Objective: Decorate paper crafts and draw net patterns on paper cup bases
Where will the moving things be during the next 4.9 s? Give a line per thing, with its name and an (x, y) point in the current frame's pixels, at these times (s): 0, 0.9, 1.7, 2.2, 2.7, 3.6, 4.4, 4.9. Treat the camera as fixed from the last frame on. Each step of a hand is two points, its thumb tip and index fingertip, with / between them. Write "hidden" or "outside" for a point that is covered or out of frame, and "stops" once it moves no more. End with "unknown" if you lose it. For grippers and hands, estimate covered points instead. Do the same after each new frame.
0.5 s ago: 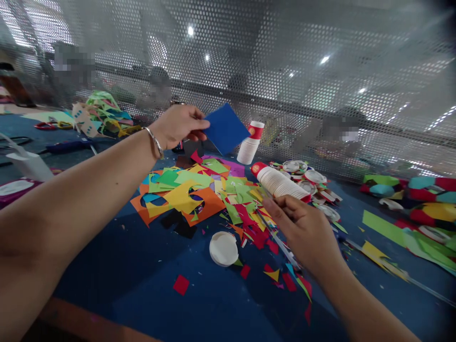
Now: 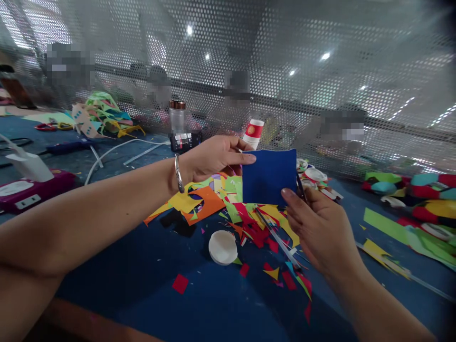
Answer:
blue paper sheet: (269, 177) (255, 164) (260, 172) (262, 171) (263, 176) (263, 190) (268, 211) (267, 213)
small scissors: (301, 191) (288, 188) (281, 190) (283, 188) (284, 188) (281, 191) hidden hidden
left hand: (256, 163)/(254, 160) (257, 171)/(255, 168) (265, 180)/(261, 180) (268, 188)/(262, 179) (269, 193)/(265, 187) (272, 211)/(267, 202) (283, 234)/(274, 221) (286, 236)/(273, 222)
right hand: (280, 189)/(288, 202) (285, 184)/(278, 201) (281, 190)/(285, 212) (282, 190)/(285, 212) (284, 190)/(292, 216) (279, 193)/(281, 210) (277, 197)/(273, 203) (277, 195)/(275, 208)

